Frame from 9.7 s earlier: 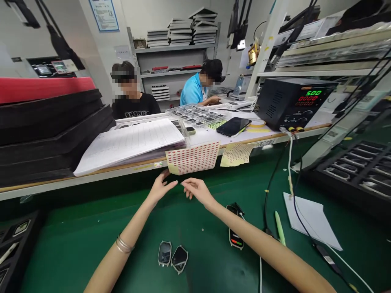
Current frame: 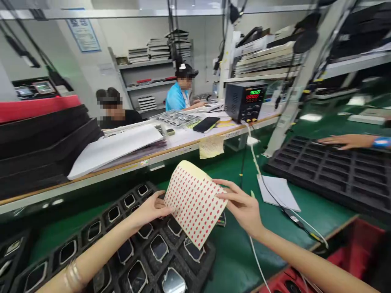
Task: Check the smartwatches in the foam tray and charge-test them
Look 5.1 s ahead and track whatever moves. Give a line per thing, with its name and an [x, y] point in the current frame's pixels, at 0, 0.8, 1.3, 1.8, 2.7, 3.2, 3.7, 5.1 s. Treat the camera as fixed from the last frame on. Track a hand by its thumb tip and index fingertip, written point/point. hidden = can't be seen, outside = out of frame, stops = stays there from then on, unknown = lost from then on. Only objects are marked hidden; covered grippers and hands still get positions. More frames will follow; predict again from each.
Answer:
red dot sticker sheet: [195, 202] [176, 186] [176, 185] [164, 176] [98, 205] [98, 205] [107, 197] [174, 159]
left hand: [173, 204]/[170, 193] [168, 185]/[165, 184] [167, 186]/[164, 185] [152, 179]/[150, 178] [91, 210]/[87, 211] [89, 210]/[86, 209] [101, 212]/[96, 216] [161, 166]/[149, 153]
right hand: [221, 196]/[214, 197] [194, 146]/[189, 154] [197, 147]/[191, 155] [184, 176]/[184, 181] [164, 225]/[170, 234] [151, 187]/[152, 185] [156, 182]/[158, 179] [179, 159]/[179, 158]

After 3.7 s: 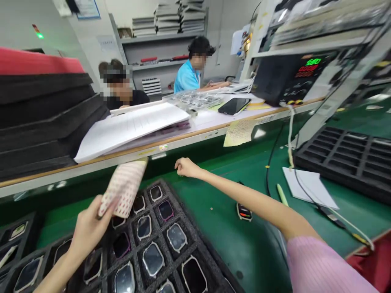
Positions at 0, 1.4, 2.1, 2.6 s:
stack of black foam watch trays: [131, 252] [131, 252] outside outside
red dot sticker sheet: [123, 187] [203, 147] [200, 146] [200, 146]
left hand: [117, 204]/[111, 207] [186, 155]/[171, 139] [131, 192]/[127, 205] [169, 193]/[174, 198]
right hand: [173, 172]/[174, 169] [205, 148]/[203, 146] [196, 237]/[193, 231] [183, 237]/[183, 233]

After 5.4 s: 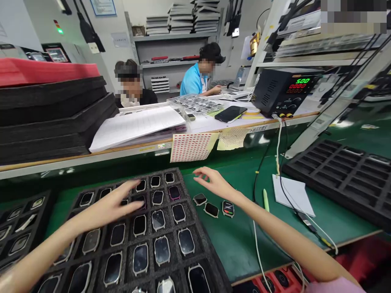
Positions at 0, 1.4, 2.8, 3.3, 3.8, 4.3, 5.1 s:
left hand: [134, 201]/[136, 186] [186, 177]/[186, 176] [182, 176]/[185, 177] [182, 177]/[184, 179] [182, 176]/[186, 177] [183, 178]/[188, 178] [185, 178]/[182, 176]
right hand: [196, 178]/[194, 176] [188, 178]/[183, 175] [193, 174]/[190, 176] [195, 201]/[196, 204] [185, 177]/[182, 176] [188, 177]/[183, 176] [211, 212]/[209, 214]

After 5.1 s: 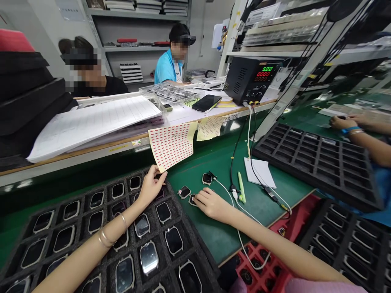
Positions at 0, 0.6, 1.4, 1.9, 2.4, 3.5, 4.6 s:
left hand: [167, 173]/[164, 171] [165, 172]/[166, 170] [165, 173]/[160, 170] [165, 172]/[166, 170] [167, 173]/[169, 171] [167, 174]/[167, 174] [213, 206]/[211, 192]
right hand: [196, 202]/[194, 203] [166, 170]/[166, 170] [171, 168]/[170, 170] [211, 193]/[210, 195] [183, 174]/[180, 172] [203, 174]/[204, 177] [236, 196]/[234, 192]

